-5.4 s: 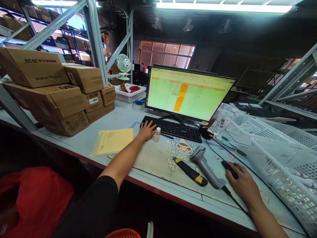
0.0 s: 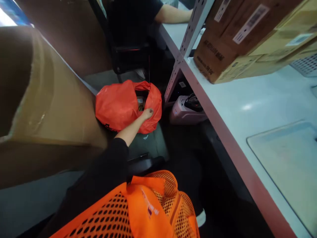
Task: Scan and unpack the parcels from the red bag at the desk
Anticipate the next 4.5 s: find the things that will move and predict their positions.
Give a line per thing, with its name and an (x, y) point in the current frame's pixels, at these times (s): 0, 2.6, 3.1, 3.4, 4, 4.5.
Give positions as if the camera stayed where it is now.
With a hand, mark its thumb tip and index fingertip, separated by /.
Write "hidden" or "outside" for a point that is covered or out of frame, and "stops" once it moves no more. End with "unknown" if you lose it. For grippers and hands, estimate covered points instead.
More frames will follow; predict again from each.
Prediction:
brown cardboard box printed 'beauty': hidden hidden (215, 115) outside outside outside

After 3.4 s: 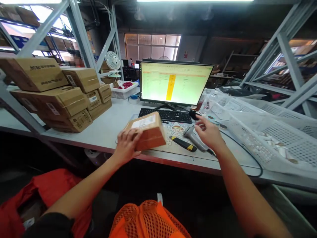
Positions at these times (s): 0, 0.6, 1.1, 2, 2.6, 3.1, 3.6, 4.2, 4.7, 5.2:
grey barcode scanner: (194, 137) (194, 122) (188, 114) (185, 124) (197, 135) stops
black and yellow utility knife: (184, 144) (184, 144) (184, 144) (184, 144) (184, 144) (178, 131) (175, 132) (178, 148) (182, 150) (178, 137)
brown cardboard box printed 'beauty': (146, 132) (153, 137) (153, 136) (146, 126) (146, 128) (146, 127) (146, 128) (147, 132) (144, 127) (153, 127)
left hand: (137, 149)/(140, 130) (145, 147)/(157, 140) (142, 149)/(156, 133) (150, 117)/(148, 112) (150, 118)/(150, 112) (136, 111)/(137, 110) (134, 114)/(134, 112) (136, 116)/(135, 114) (154, 143)/(146, 129) (149, 126)/(145, 114)
right hand: (195, 128)/(194, 118) (193, 128)/(196, 130) (187, 122)/(191, 122) (176, 121)/(179, 119) (171, 129)/(173, 125) (175, 124)/(170, 119) (172, 123)/(165, 118) (173, 136)/(166, 129) (178, 136)/(178, 132) (169, 127)/(169, 121)

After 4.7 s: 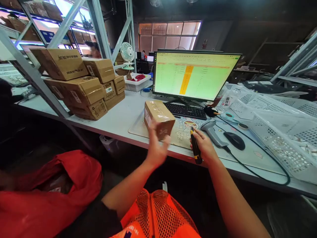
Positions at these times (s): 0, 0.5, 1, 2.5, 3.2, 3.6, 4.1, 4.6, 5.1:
black and yellow utility knife: (196, 147) (193, 133) (195, 135) (196, 129) (183, 102) (188, 113) (194, 126) (200, 138) (200, 138)
brown cardboard box printed 'beauty': (159, 119) (166, 121) (167, 120) (167, 120) (167, 119) (167, 123) (167, 120) (166, 123) (168, 122)
left hand: (168, 135)/(161, 121) (162, 119)/(159, 107) (166, 116)/(159, 108) (165, 118)/(161, 110) (170, 122)/(167, 114) (171, 123)/(165, 117) (171, 122)/(165, 117) (172, 127)/(166, 122) (172, 126)/(167, 121)
right hand: (192, 132)/(192, 128) (183, 122)/(184, 116) (183, 125)/(183, 116) (184, 121)/(184, 114) (182, 106)/(176, 102) (156, 105)/(152, 107) (207, 124)/(201, 125) (182, 114)/(181, 108) (174, 103)/(176, 107)

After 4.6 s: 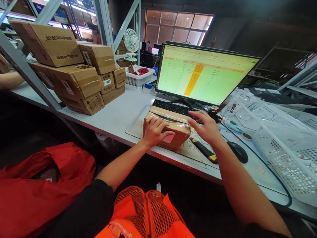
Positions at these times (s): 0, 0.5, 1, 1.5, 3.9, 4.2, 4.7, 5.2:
white product box: hidden (170, 119) (170, 119) (170, 119) (156, 117) (159, 117) (173, 115) (162, 122)
left hand: (174, 133)/(168, 126) (175, 132)/(169, 125) (168, 127)/(170, 115) (169, 137)/(164, 130) (155, 128)/(149, 119) (155, 127)/(149, 118) (165, 127)/(159, 112) (159, 121)/(157, 105)
right hand: (186, 120)/(186, 113) (178, 105)/(180, 110) (176, 107)/(178, 113) (176, 107)/(177, 112) (241, 158)/(244, 152) (208, 142)/(215, 140) (214, 154)/(213, 144) (212, 139)/(214, 136)

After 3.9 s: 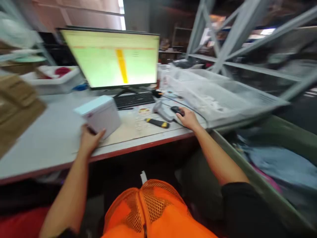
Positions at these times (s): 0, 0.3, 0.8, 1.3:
grey barcode scanner: (161, 110) (158, 108) (145, 113) (156, 107)
white product box: (100, 117) (102, 116) (113, 107) (104, 119)
left hand: (105, 129)/(93, 124) (102, 128)/(91, 122) (110, 123)/(96, 112) (100, 120)/(87, 105)
right hand: (176, 114)/(177, 109) (156, 114)/(160, 110) (151, 122)/(149, 115) (157, 111)/(158, 108)

